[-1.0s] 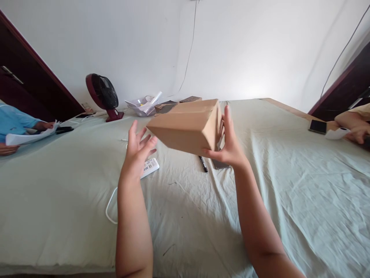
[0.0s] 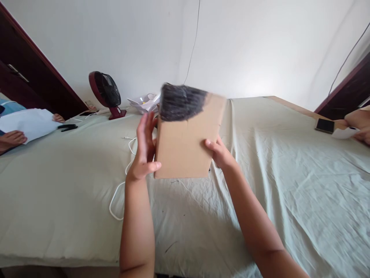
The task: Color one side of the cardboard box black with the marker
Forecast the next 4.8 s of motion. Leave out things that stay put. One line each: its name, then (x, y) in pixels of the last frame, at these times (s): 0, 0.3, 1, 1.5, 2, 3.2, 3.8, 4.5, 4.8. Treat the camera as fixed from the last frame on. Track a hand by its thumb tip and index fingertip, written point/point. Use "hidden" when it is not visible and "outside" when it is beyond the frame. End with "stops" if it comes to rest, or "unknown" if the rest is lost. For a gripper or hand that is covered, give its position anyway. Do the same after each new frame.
cardboard box with black-colored corner: (186, 133) (186, 129) (183, 136) (174, 145) (174, 149) (178, 148) (179, 148) (184, 153) (184, 154)
black marker: (209, 164) (209, 164) (209, 164) (200, 153) (202, 158) (196, 155) (207, 151) (213, 143) (221, 141)
left hand: (164, 160)/(151, 113) (160, 142)/(155, 112) (171, 149)/(152, 110) (171, 142)/(147, 120) (176, 145)/(155, 122) (183, 139)/(169, 124) (191, 142)/(165, 124) (189, 145)/(162, 122) (186, 147)/(164, 122)
right hand: (204, 138)/(201, 119) (196, 158)/(206, 114) (195, 162)/(196, 122) (203, 157)/(203, 155) (205, 161)/(202, 156) (186, 152)/(185, 149) (195, 148)/(199, 147) (201, 142)/(205, 142) (208, 138)/(212, 139)

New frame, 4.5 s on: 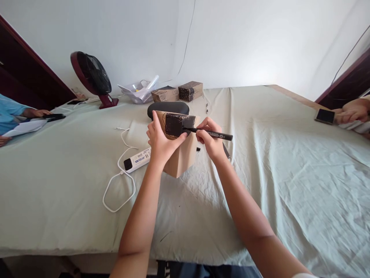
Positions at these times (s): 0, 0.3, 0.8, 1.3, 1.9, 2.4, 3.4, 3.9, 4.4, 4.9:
cardboard box with black-colored corner: (179, 144) (179, 145) (173, 138) (174, 130) (180, 135) (180, 135) (180, 135) (180, 135) (181, 134) (178, 133)
black marker: (210, 134) (220, 130) (222, 128) (206, 138) hidden hidden (205, 143) (203, 149) stops
black marker cap: (198, 149) (198, 149) (198, 149) (199, 133) (176, 128) (179, 132) hidden hidden hidden hidden
dark smartphone: (226, 151) (226, 151) (226, 151) (226, 151) (226, 151) (226, 151) (226, 151) (216, 147) (218, 124) (230, 108)
left hand: (185, 136)/(155, 110) (181, 138)/(156, 110) (171, 137)/(144, 110) (170, 141)/(150, 116) (171, 127)/(172, 128) (174, 122)/(181, 125) (137, 123)/(140, 111) (168, 135)/(152, 116) (176, 147)/(173, 136) (179, 146)/(170, 134)
right hand: (197, 132)/(202, 132) (205, 128)/(209, 129) (209, 123)/(208, 123) (201, 137)/(200, 132) (183, 142)/(178, 132) (193, 132)/(187, 134) (210, 145)/(200, 138) (214, 147)/(220, 140) (223, 120)/(213, 119) (214, 110)/(190, 108)

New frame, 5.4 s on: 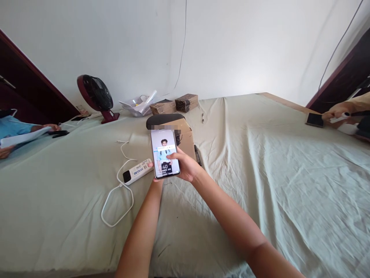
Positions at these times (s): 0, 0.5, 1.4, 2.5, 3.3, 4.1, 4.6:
cardboard box with black-colored corner: (183, 139) (160, 138) (173, 143) (169, 136) (166, 129) (166, 138) (148, 136)
dark smartphone: (165, 153) (177, 143) (215, 155) (214, 157) stops
left hand: (169, 159)/(165, 150) (172, 156)/(165, 145) (172, 156)/(164, 146) (161, 152)/(163, 143) (147, 139)/(144, 134) (138, 148)/(140, 128) (138, 130)/(130, 124)
right hand: (164, 156)/(161, 145) (186, 132)/(172, 135) (217, 149)/(216, 148) (185, 153)/(202, 120) (203, 131)/(211, 108) (204, 137)/(209, 107) (173, 163)/(164, 135)

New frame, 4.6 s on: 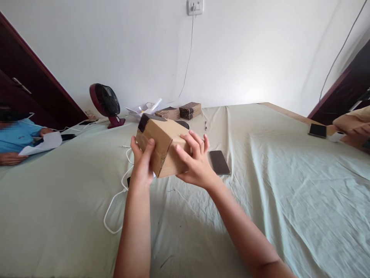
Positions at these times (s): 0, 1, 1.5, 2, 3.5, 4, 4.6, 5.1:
cardboard box with black-colored corner: (164, 145) (167, 153) (174, 151) (175, 150) (179, 162) (179, 161) (173, 160) (172, 157)
black marker: (201, 167) (201, 167) (201, 167) (199, 159) hidden (202, 163) (199, 160) (173, 179)
left hand: (147, 137)/(139, 131) (148, 174)/(119, 124) (168, 164)/(139, 124) (172, 162)/(142, 125) (166, 162)/(164, 146) (167, 160)/(164, 145) (165, 147)/(159, 143) (166, 146)/(159, 146)
right hand: (177, 169)/(173, 143) (184, 160)/(191, 127) (202, 149)/(197, 129) (199, 161)/(197, 157) (197, 161)/(196, 161) (203, 166)/(198, 158) (194, 147)/(195, 149) (167, 171)/(166, 174)

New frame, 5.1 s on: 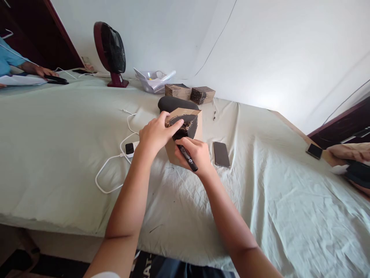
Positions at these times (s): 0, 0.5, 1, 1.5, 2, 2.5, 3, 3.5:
cardboard box with black-colored corner: (185, 134) (185, 133) (185, 136) (190, 143) (186, 136) (194, 138) stops
black marker: (187, 157) (197, 155) (207, 150) (225, 140) (207, 149) (222, 138) (234, 143) (227, 140)
black marker cap: hidden hidden hidden hidden (203, 145) (208, 124) (204, 119) (207, 124)
left hand: (183, 121)/(172, 119) (182, 123)/(172, 119) (179, 124)/(173, 118) (180, 131)/(182, 120) (173, 126)/(178, 115) (200, 120)/(200, 117) (199, 110)/(197, 114) (207, 121)/(208, 114)
right hand: (179, 147)/(176, 150) (187, 147)/(187, 149) (196, 144)/(197, 148) (216, 130)/(217, 130) (205, 150)/(205, 145) (209, 133)/(212, 129) (229, 132)/(217, 130) (222, 129)/(214, 128)

